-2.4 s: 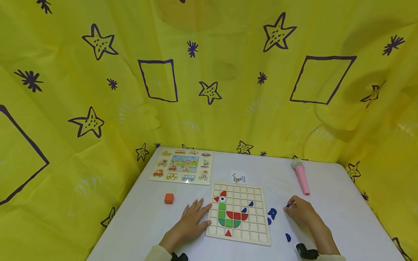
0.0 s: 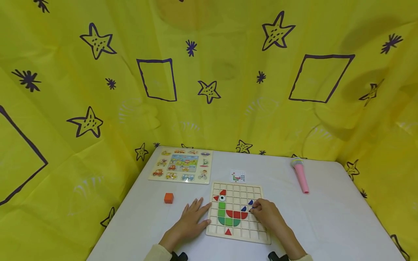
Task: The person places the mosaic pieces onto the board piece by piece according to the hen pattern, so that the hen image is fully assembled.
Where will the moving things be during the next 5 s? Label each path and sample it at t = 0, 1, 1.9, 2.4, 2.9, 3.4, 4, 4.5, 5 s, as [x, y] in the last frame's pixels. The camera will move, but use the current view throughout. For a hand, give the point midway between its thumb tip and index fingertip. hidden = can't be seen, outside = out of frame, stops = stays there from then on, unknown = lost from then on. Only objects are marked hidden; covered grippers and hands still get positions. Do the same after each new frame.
blue semicircle mosaic piece: [273, 215] [273, 215] [273, 215] [279, 210] [285, 211] stops
right hand: [255, 211] [265, 203] [278, 210] [283, 212] [288, 213] stops

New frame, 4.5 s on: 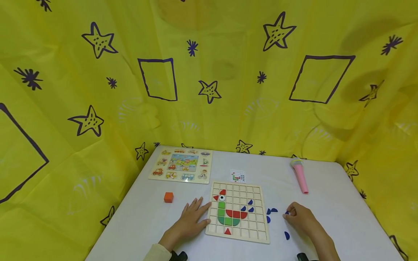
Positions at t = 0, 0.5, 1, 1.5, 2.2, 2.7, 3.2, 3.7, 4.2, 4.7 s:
blue semicircle mosaic piece: [287, 212] [287, 211] [262, 215] [254, 217] stops
right hand: [290, 215] [288, 215] [264, 218] [255, 220] [254, 219] [255, 219] [255, 220] [254, 219] [273, 209] [276, 211]

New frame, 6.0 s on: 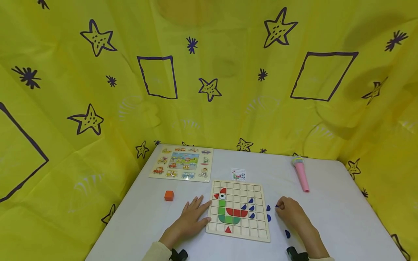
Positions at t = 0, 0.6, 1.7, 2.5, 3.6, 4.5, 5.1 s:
blue semicircle mosaic piece: [278, 207] [273, 203] [258, 200] stops
right hand: [280, 209] [276, 206] [261, 203] [264, 205] [262, 202] [263, 203] [268, 201]

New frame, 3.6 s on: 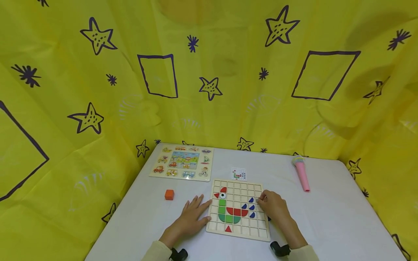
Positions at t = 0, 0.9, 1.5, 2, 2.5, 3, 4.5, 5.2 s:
blue semicircle mosaic piece: [268, 208] [268, 208] [268, 208] [268, 208] [270, 208] [270, 207] [265, 205] [260, 206]
right hand: [263, 202] [263, 203] [268, 201] [275, 208] [274, 209] [274, 210] [271, 209] [262, 210]

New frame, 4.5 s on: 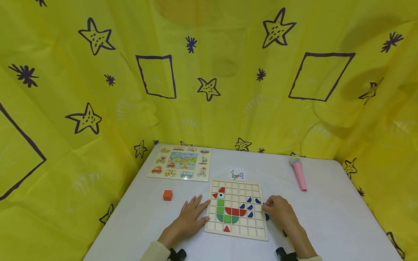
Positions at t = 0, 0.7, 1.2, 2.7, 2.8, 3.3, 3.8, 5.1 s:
right hand: [269, 209] [260, 209] [261, 209] [273, 210] [272, 213] [270, 219] [274, 216] [276, 217]

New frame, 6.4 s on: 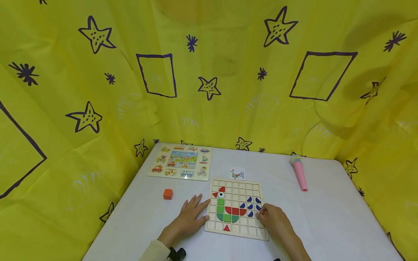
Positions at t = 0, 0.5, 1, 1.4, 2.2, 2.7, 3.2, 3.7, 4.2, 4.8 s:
blue semicircle mosaic piece: hidden hidden hidden hidden hidden [288, 228] [290, 229] [289, 228] [283, 227] [265, 222]
right hand: [262, 217] [264, 218] [264, 219] [266, 219] [289, 231] [290, 230] [294, 234] [292, 232] [285, 230] [268, 225]

